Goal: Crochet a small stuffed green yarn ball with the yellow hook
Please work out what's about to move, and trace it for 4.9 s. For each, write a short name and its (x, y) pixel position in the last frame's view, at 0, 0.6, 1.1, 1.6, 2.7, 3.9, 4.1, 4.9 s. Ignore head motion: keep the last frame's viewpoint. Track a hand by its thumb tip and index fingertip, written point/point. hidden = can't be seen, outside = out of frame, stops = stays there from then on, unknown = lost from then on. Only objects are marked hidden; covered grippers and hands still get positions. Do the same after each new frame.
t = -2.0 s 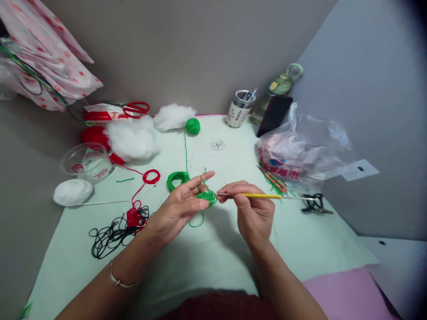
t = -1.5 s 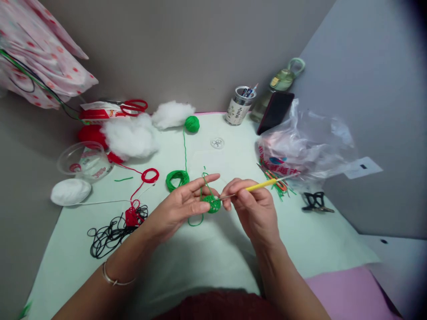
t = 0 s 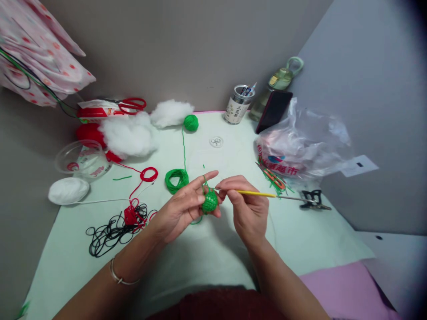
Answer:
yellow-handled crochet hook: (252, 193) (256, 184) (260, 178) (261, 182) (258, 196) (258, 185) (258, 188) (249, 178)
left hand: (209, 195)/(219, 172) (209, 192)/(215, 185) (205, 188)/(210, 184) (204, 186)/(210, 183) (205, 187)/(211, 183) (209, 190)/(212, 187) (209, 189)/(212, 187) (210, 193)/(211, 168)
right hand: (230, 187)/(222, 188) (233, 180)/(227, 182) (240, 176)/(232, 180) (238, 180)/(230, 182) (231, 188)/(224, 188) (235, 182)/(227, 185) (234, 183)/(226, 185) (233, 178)/(226, 183)

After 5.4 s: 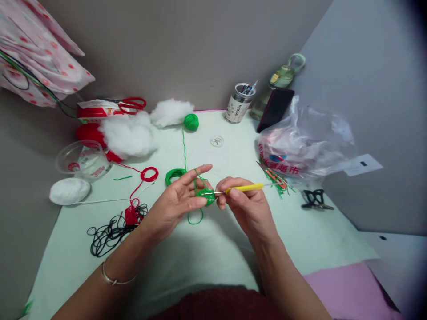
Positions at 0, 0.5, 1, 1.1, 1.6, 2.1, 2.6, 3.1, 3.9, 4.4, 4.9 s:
yellow-handled crochet hook: (246, 188) (247, 190) (252, 182) (255, 185) (232, 244) (248, 251) (264, 213) (258, 181) (252, 197) (257, 184) (257, 195)
left hand: (208, 198)/(211, 168) (220, 210)/(213, 172) (218, 212)/(213, 174) (217, 211)/(213, 174) (214, 196)/(212, 174) (217, 205)/(212, 169) (212, 197)/(216, 172) (203, 191)/(216, 175) (218, 215)/(214, 171) (219, 213)/(214, 176) (213, 210)/(212, 175)
right hand: (230, 188)/(221, 188) (223, 192)/(216, 191) (235, 188)/(224, 193) (233, 191)/(223, 195) (219, 206)/(205, 204) (225, 212)/(211, 207) (231, 201)/(224, 196) (243, 180)/(236, 184) (228, 195)/(218, 193) (239, 189)/(226, 194) (230, 198)/(218, 201)

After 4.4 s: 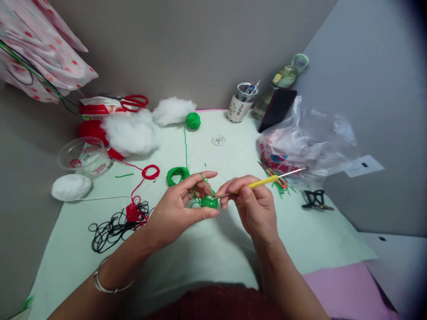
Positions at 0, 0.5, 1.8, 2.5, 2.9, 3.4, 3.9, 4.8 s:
yellow-handled crochet hook: (260, 183) (260, 193) (245, 252) (260, 246) (264, 202) (257, 188) stops
small green crocheted piece: (209, 203) (207, 202) (209, 194) (214, 202) (206, 196) (204, 198) (203, 196) (209, 198)
left hand: (222, 211)/(217, 174) (215, 208)/(214, 173) (212, 192)/(211, 169) (217, 196)/(220, 175) (211, 201)/(212, 169) (203, 199)/(212, 174) (204, 203)/(213, 170) (216, 209)/(217, 175)
right hand: (242, 188)/(229, 192) (233, 196)/(221, 199) (222, 208)/(210, 205) (225, 211)/(221, 205) (236, 197)/(231, 195) (234, 188)/(227, 189) (231, 184)/(225, 186) (231, 188)/(224, 187)

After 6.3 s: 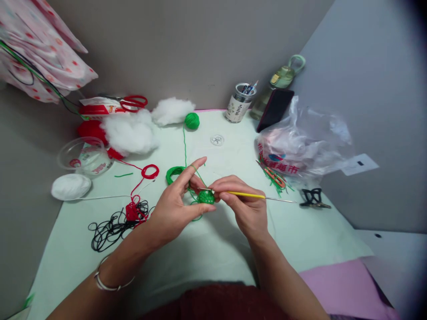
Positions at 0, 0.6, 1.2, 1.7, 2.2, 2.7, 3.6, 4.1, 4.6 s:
yellow-handled crochet hook: (247, 195) (249, 183) (239, 224) (240, 249) (264, 227) (264, 188) (255, 191) (252, 195) (251, 187)
left hand: (214, 204)/(204, 159) (209, 203)/(210, 168) (203, 194)/(207, 167) (214, 198)/(217, 171) (211, 198)/(214, 168) (201, 190)/(216, 174) (210, 193)/(216, 171) (213, 196)/(212, 164) (214, 197)/(209, 168)
right hand: (219, 193)/(214, 191) (230, 185)/(219, 189) (211, 203)/(198, 199) (217, 213)/(212, 210) (231, 211)/(225, 201) (239, 189)/(230, 191) (233, 189)/(224, 189) (221, 193)/(215, 192) (228, 187)/(222, 185)

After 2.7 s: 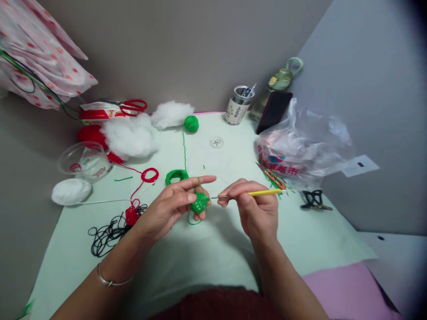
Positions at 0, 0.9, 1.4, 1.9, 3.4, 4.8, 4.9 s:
yellow-handled crochet hook: (262, 193) (254, 195) (250, 200) (250, 191) (259, 192) (256, 201) (257, 205)
small green crocheted piece: (199, 203) (207, 198) (208, 204) (205, 196) (206, 197) (205, 201) (205, 201)
left hand: (200, 194)/(215, 178) (209, 197)/(215, 175) (212, 201)/(211, 168) (213, 201)/(208, 171) (208, 190)/(209, 187) (213, 207)/(214, 178) (213, 207)/(213, 177)
right hand: (238, 194)/(229, 195) (232, 194)/(223, 194) (220, 198)/(213, 197) (227, 192)/(221, 190) (235, 188)/(226, 187) (229, 198)/(219, 201) (226, 200)/(216, 202)

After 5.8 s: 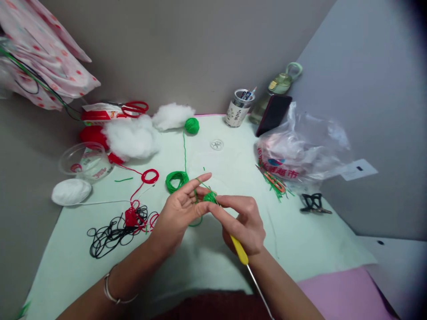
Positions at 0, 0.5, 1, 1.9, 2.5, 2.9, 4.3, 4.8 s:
yellow-handled crochet hook: (239, 248) (263, 210) (254, 186) (254, 199) (258, 207) (263, 194) (267, 207) (272, 195)
small green crocheted piece: (209, 198) (202, 201) (202, 195) (209, 199) (212, 203) (212, 201) (216, 206) (211, 202)
left hand: (216, 201)/(211, 175) (208, 203)/(210, 174) (204, 192)/(210, 180) (216, 203)/(214, 175) (215, 198)/(221, 182) (215, 201)/(217, 179) (220, 207)/(222, 189) (213, 199)/(218, 188)
right hand: (217, 212)/(205, 208) (231, 202)/(223, 199) (236, 186)/(229, 189) (227, 193)/(221, 193) (228, 193)/(222, 190) (237, 188)/(230, 187) (236, 191)/(229, 190) (245, 187)/(238, 187)

